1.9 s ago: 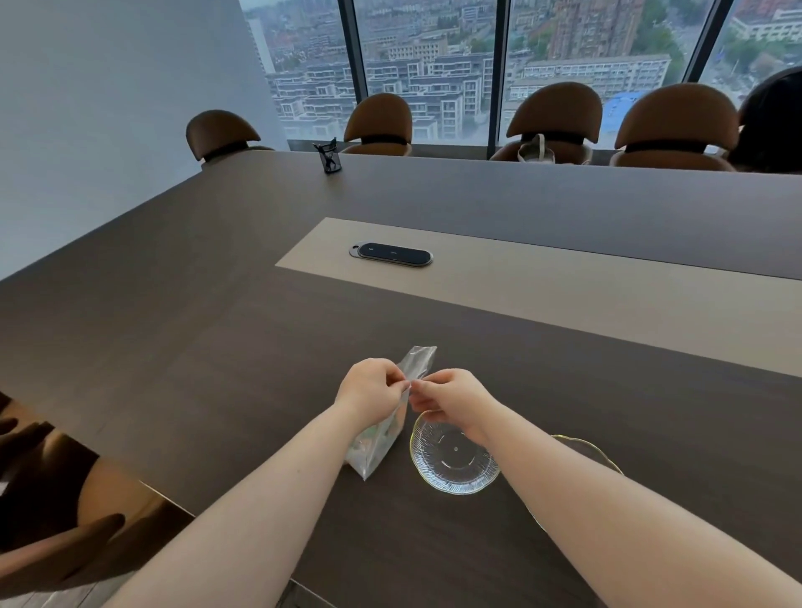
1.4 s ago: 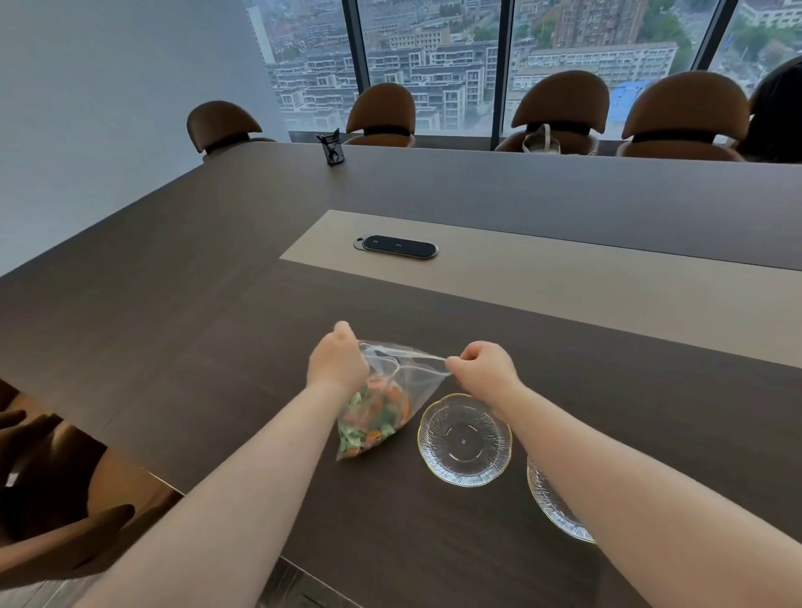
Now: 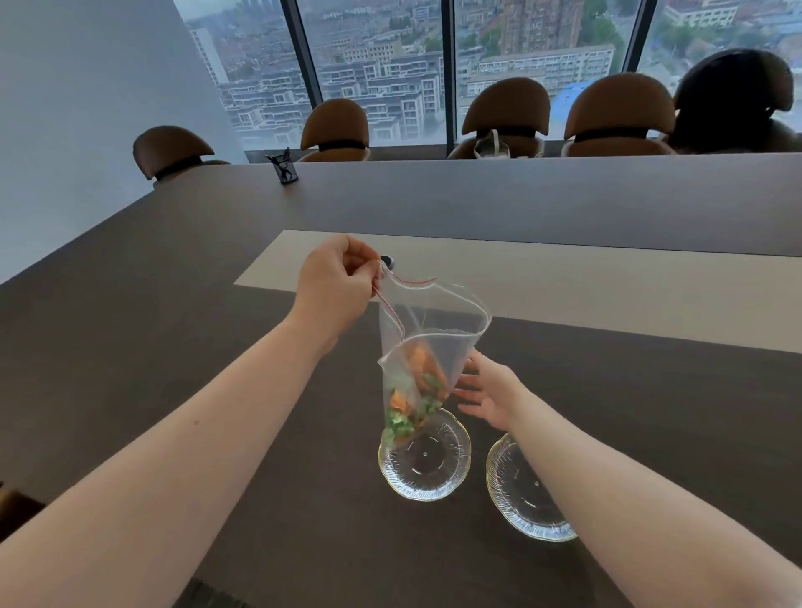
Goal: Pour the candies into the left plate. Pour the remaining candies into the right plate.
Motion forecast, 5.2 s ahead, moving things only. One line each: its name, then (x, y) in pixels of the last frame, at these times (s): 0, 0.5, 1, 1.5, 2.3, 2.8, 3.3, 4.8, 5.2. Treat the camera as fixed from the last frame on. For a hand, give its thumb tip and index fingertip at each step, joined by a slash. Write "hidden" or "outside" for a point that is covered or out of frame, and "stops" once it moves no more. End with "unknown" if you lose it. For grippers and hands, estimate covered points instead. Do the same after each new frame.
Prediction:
clear plastic zip bag: (424, 357) (436, 364) (447, 409) (453, 406) (451, 387) (448, 381) (445, 380) (590, 412) (605, 434)
left hand: (368, 263)/(377, 259) (360, 282)/(367, 278) (365, 392)/(367, 391) (386, 423)/(391, 422) (399, 410)/(409, 412) (391, 407)/(398, 410) (377, 403)/(391, 402) (492, 396)/(507, 401) (510, 434)/(524, 443)
right hand: (464, 346)/(449, 371) (496, 361)/(455, 371) (498, 355)/(512, 367) (487, 347)/(507, 353) (450, 329)/(477, 333) (450, 321)/(479, 324) (458, 314)/(486, 319) (651, 347)/(679, 355) (629, 368)/(664, 371)

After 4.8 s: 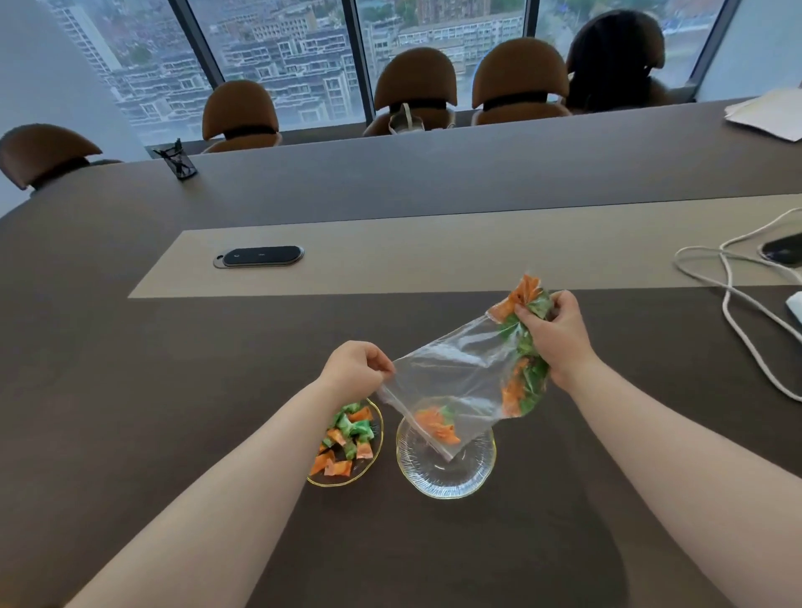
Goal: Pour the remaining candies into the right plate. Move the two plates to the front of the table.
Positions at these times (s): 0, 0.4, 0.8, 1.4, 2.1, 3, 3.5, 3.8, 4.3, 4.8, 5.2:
clear plastic zip bag: (469, 374) (480, 391) (460, 389) (454, 394) (444, 392) (438, 377) (427, 357) (373, 336) (232, 366) (249, 387) (269, 386)
left hand: (380, 374)/(395, 376) (404, 407)/(415, 414) (452, 364)/(434, 340) (451, 320)/(451, 324) (407, 330)/(411, 336) (378, 318)/(387, 324) (354, 284)/(362, 288) (279, 260)/(286, 267) (122, 278)/(123, 286) (196, 290)/(173, 276) (217, 321)/(219, 314)
right hand: (516, 303)/(539, 307) (498, 326)/(528, 324) (457, 342)/(480, 319) (500, 366)/(501, 364) (489, 336)/(471, 339) (481, 321)/(458, 320) (487, 289)/(458, 289) (406, 271)/(384, 270) (225, 298)/(201, 303) (262, 299)/(263, 292) (302, 315)/(307, 306)

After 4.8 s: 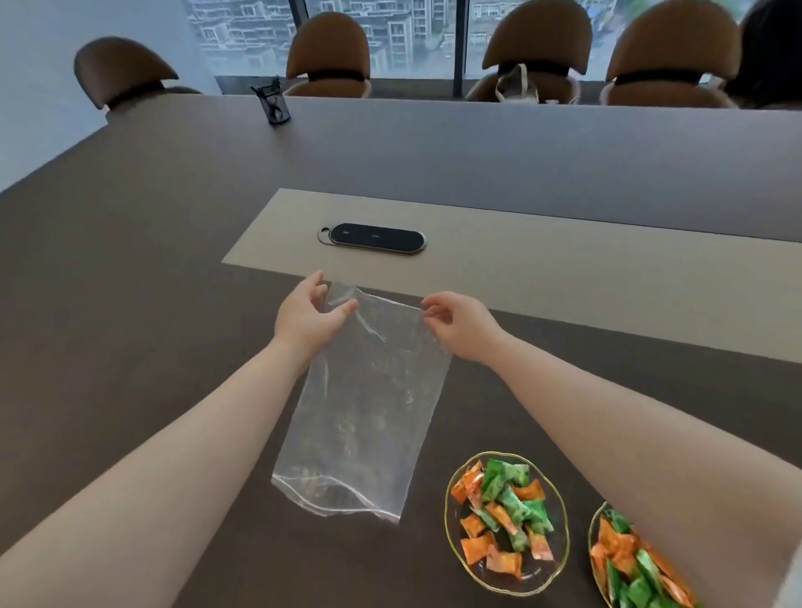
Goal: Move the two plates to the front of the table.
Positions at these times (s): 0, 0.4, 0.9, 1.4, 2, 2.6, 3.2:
clear plastic zip bag: (363, 404) (384, 404) stops
gold-rimmed glass plate: (506, 523) (506, 523) (506, 523) (501, 516) (562, 475) (694, 338) (692, 296)
gold-rimmed glass plate: (645, 570) (645, 570) (645, 570) (657, 568) (720, 513) outside outside
left hand: (356, 301)/(321, 272) (380, 348)/(373, 332) (453, 460)/(448, 447) (465, 518)/(443, 464) (519, 491)/(521, 469) (664, 357)/(652, 343) (669, 317)/(656, 304)
right hand: (428, 321)/(423, 309) (477, 352)/(475, 335) (649, 478)/(636, 457) (740, 583)/(719, 557) outside/(788, 537) outside outside

